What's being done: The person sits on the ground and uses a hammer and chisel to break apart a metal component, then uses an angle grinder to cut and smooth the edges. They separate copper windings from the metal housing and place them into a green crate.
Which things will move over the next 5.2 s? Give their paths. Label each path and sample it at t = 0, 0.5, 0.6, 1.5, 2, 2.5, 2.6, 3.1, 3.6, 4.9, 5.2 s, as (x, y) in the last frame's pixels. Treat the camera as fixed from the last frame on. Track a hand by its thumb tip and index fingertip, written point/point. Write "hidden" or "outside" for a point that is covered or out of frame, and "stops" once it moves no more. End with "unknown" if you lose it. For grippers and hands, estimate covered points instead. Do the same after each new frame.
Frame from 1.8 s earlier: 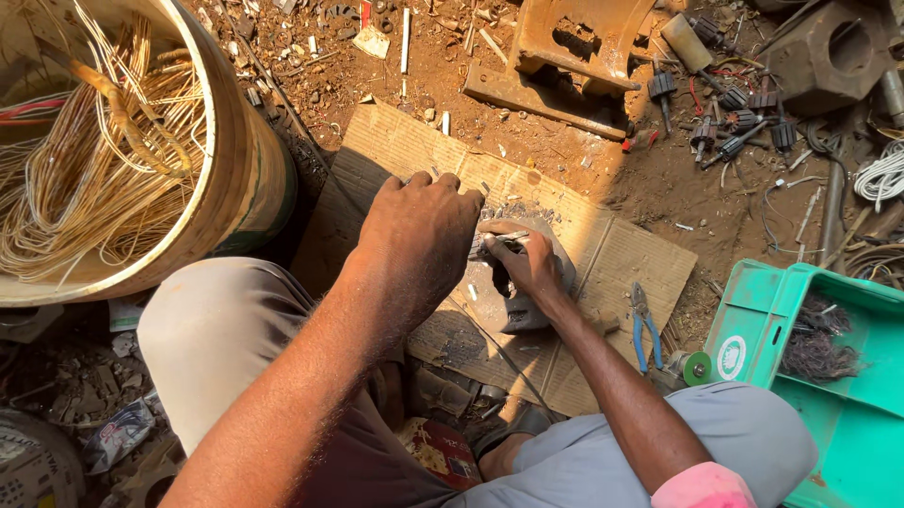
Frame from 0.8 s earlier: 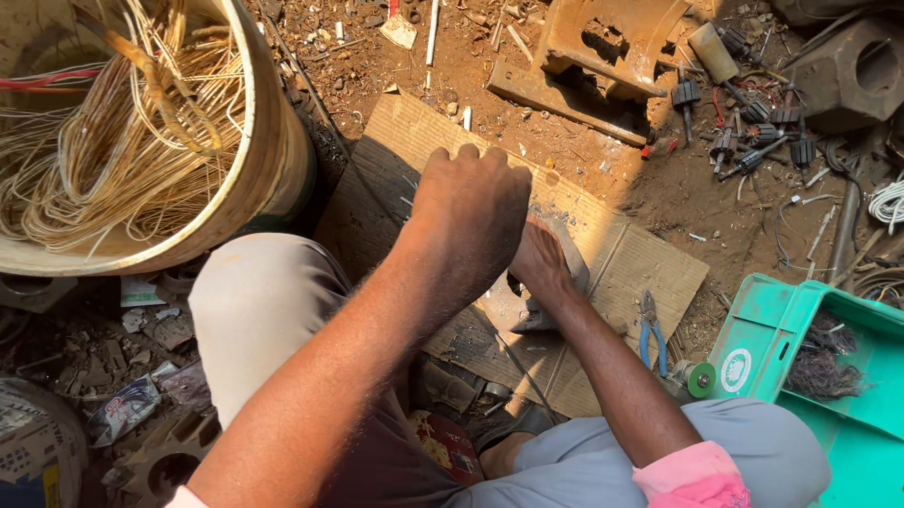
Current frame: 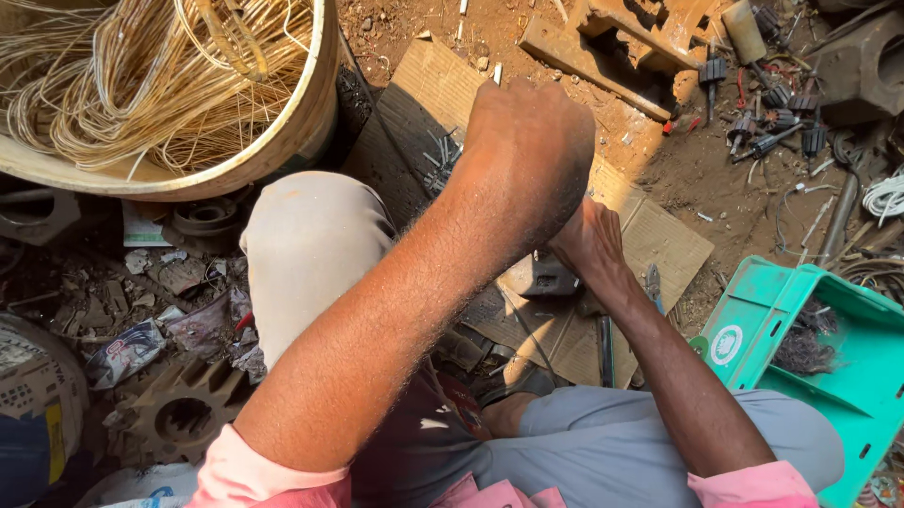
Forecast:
small ribbed motor rotor with shaft: hidden hidden hidden hidden hidden (570, 254) (580, 256) (588, 269) (579, 262) (556, 257) (555, 257)
hammer with steel handle: (606, 343) (606, 343) (606, 343) (606, 343) (606, 343) (606, 343) (606, 343) (606, 343) (606, 343) (622, 354) (643, 322)
left hand: (538, 193)/(540, 169) (537, 202)/(531, 174) (536, 205)/(530, 178) (547, 197)/(544, 164) (547, 198)/(541, 165) (533, 176)/(524, 176) (534, 192)/(526, 187) (616, 301)/(590, 264) (575, 284)/(552, 261) (521, 247)/(541, 234) (531, 253)/(540, 242)
right hand: (544, 232)/(557, 224) (531, 234)/(555, 237) (535, 236)/(555, 240) (541, 236)/(558, 242) (550, 244)/(555, 246) (547, 304)/(536, 301) (548, 305)/(536, 298) (521, 310)/(518, 301) (536, 336)/(534, 321) (613, 329)/(605, 344) (617, 315)/(638, 294)

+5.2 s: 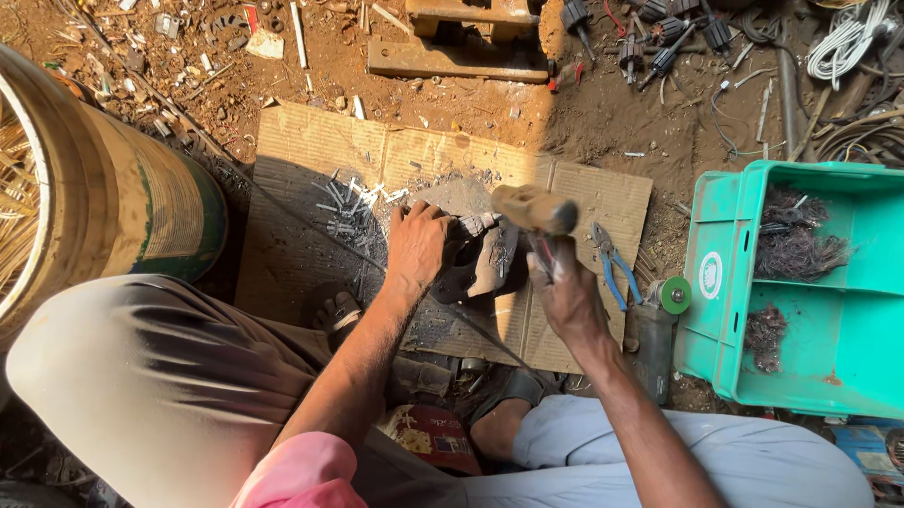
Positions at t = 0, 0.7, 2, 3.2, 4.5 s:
hammer with steel handle: (549, 254) (528, 253) (535, 247) (550, 234) (544, 226)
left hand: (443, 234)/(450, 220) (438, 223)/(449, 214) (456, 249)/(450, 210) (456, 244)/(454, 212) (436, 242)/(458, 194)
right hand: (533, 257)/(546, 229) (525, 267)/(541, 235) (532, 263)/(545, 248) (542, 258)/(557, 244) (530, 244)/(550, 228)

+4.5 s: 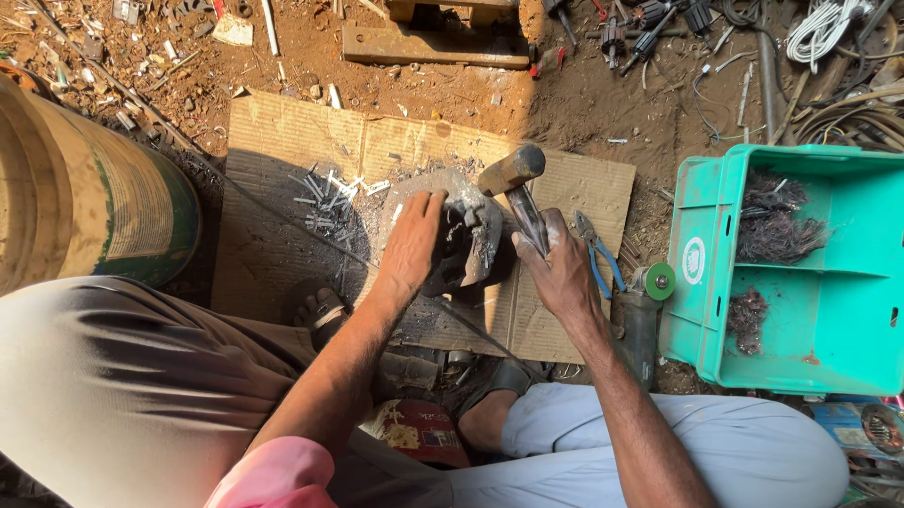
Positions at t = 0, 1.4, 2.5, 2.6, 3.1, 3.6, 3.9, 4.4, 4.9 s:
small ribbed motor rotor with shaft: (455, 213) (452, 219) (455, 217) (451, 216) (445, 234) (443, 233) (443, 235) (435, 234) (441, 215)
hammer with steel handle: (530, 219) (532, 232) (555, 234) (571, 240) (596, 301) (599, 303) (599, 304) (598, 312) (592, 320)
left hand: (421, 236)/(443, 186) (425, 229)/(433, 218) (426, 233)/(433, 219) (431, 227)/(431, 221) (446, 251)/(415, 245) (446, 243)/(415, 245) (445, 242)/(416, 241) (434, 223)/(406, 221) (441, 219)/(422, 214)
right hand: (516, 237)/(537, 220) (523, 255)/(536, 239) (545, 255)/(562, 234) (565, 264)/(583, 235) (584, 311)/(601, 304) (583, 310)/(600, 303) (586, 309)/(600, 304) (594, 304)/(604, 322) (597, 345)/(602, 338)

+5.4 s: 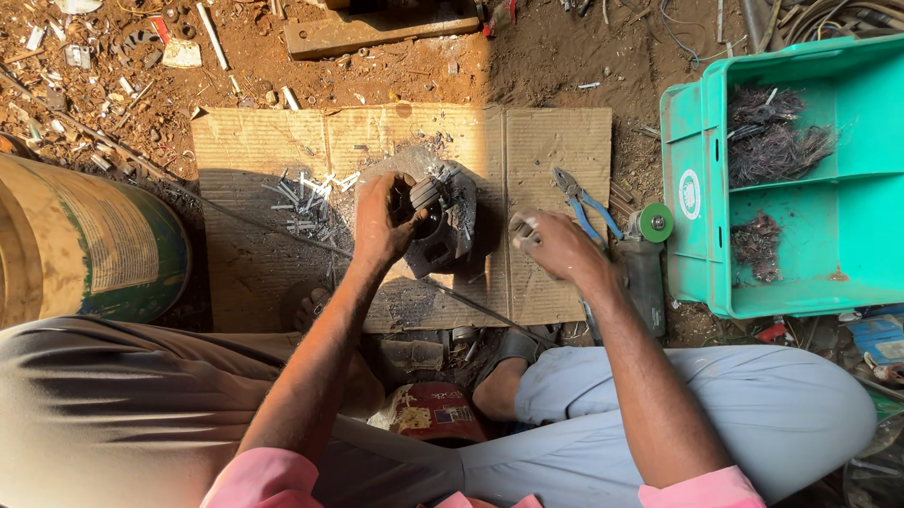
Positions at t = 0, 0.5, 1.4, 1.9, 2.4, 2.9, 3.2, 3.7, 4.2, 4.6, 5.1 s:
small ribbed motor rotor with shaft: (422, 193) (424, 187) (417, 197) (426, 196) (433, 209) (416, 207) stops
angle grinder with green disc: (644, 268) (644, 268) (644, 268) (644, 268) (644, 268) (640, 269) (637, 268) (629, 267) (606, 264) (597, 281) (580, 313)
left hand: (427, 215)/(406, 183) (417, 226)/(398, 180) (413, 230)/(393, 188) (419, 226)/(402, 181) (438, 226)/(423, 204) (519, 321)/(517, 305) (508, 306)/(506, 293) (502, 302)/(503, 290) (475, 327)/(473, 327) (482, 338)/(480, 328) (498, 371)/(492, 365)
right hand: (517, 246)/(517, 222) (487, 236)/(481, 206) (450, 200)/(430, 179) (486, 177)/(454, 142) (669, 302)/(681, 299) (624, 292)/(648, 277) (626, 298)/(649, 291) (666, 264)/(666, 249) (640, 274)/(650, 249) (630, 293)/(645, 265) (616, 344)/(624, 302)

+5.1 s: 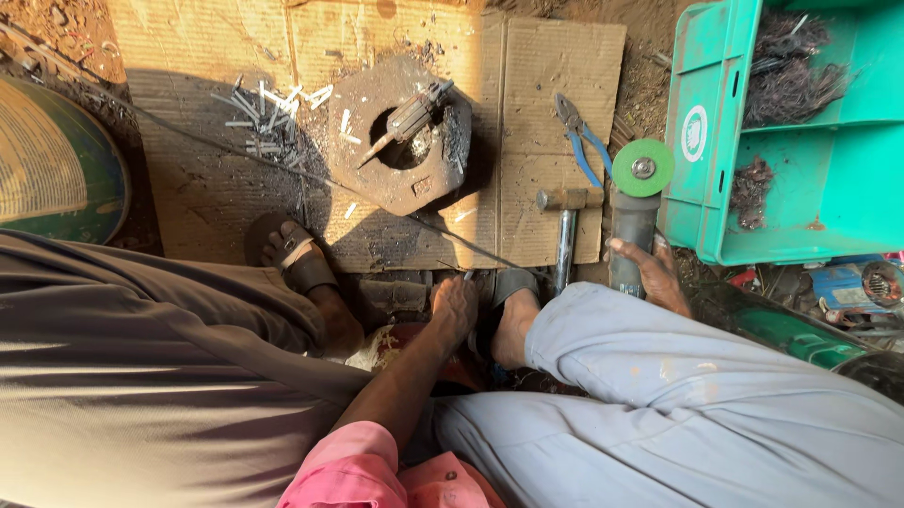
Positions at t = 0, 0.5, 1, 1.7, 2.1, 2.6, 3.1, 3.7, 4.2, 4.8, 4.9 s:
hammer with steel handle: (566, 234) (566, 234) (566, 234) (538, 220) (563, 227) (565, 209) (571, 169) (576, 190) stops
angle grinder with green disc: (634, 226) (618, 232) (619, 192) (659, 50) (572, 125) (725, 119) (799, 99) (638, 101) (516, 19) outside outside
left hand: (470, 302)/(464, 297) (458, 310)/(457, 301) (467, 300)/(461, 298) (527, 233)/(533, 214) (565, 260)/(542, 260) (576, 240)/(563, 231) (599, 184)/(580, 192) (569, 239)/(569, 230) (576, 203)/(565, 132) (585, 175)/(572, 137) (590, 175)/(573, 143)
right hand: (602, 278)/(615, 235) (616, 249)/(624, 231) (615, 229)/(620, 203) (653, 83)/(665, 38) (625, 176)/(636, 118) (694, 194)/(703, 161) (712, 179)/(730, 147) (603, 147)/(606, 123) (510, 84)/(520, 48) (519, 54)/(538, 45) (517, 57)/(534, 46)

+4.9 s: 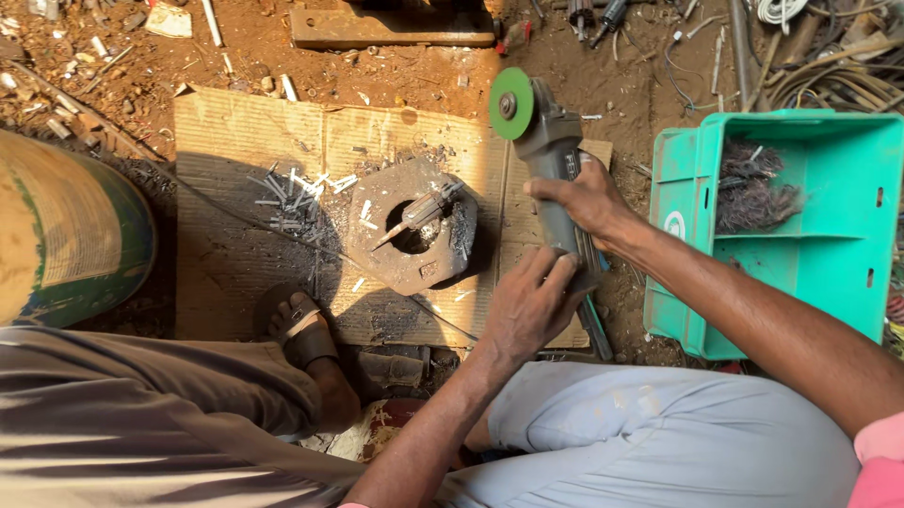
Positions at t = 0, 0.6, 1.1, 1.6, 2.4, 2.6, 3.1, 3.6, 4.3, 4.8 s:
angle grinder with green disc: (555, 175) (540, 215) (531, 213) (530, 206) (529, 202) (527, 200) (527, 198) (525, 198) (513, 189) (528, 199)
left hand: (588, 291)/(574, 264) (421, 227)/(398, 195) (425, 216)/(406, 195) (430, 219)/(411, 201) stops
right hand: (527, 190)/(539, 180) (524, 240)/(534, 206) (514, 237)/(522, 191) (522, 230)/(530, 182) (520, 227)/(527, 175) (519, 228)/(525, 176) (517, 224)/(526, 180) (510, 222)/(518, 173) (500, 216)/(510, 160) (514, 223)/(525, 172)

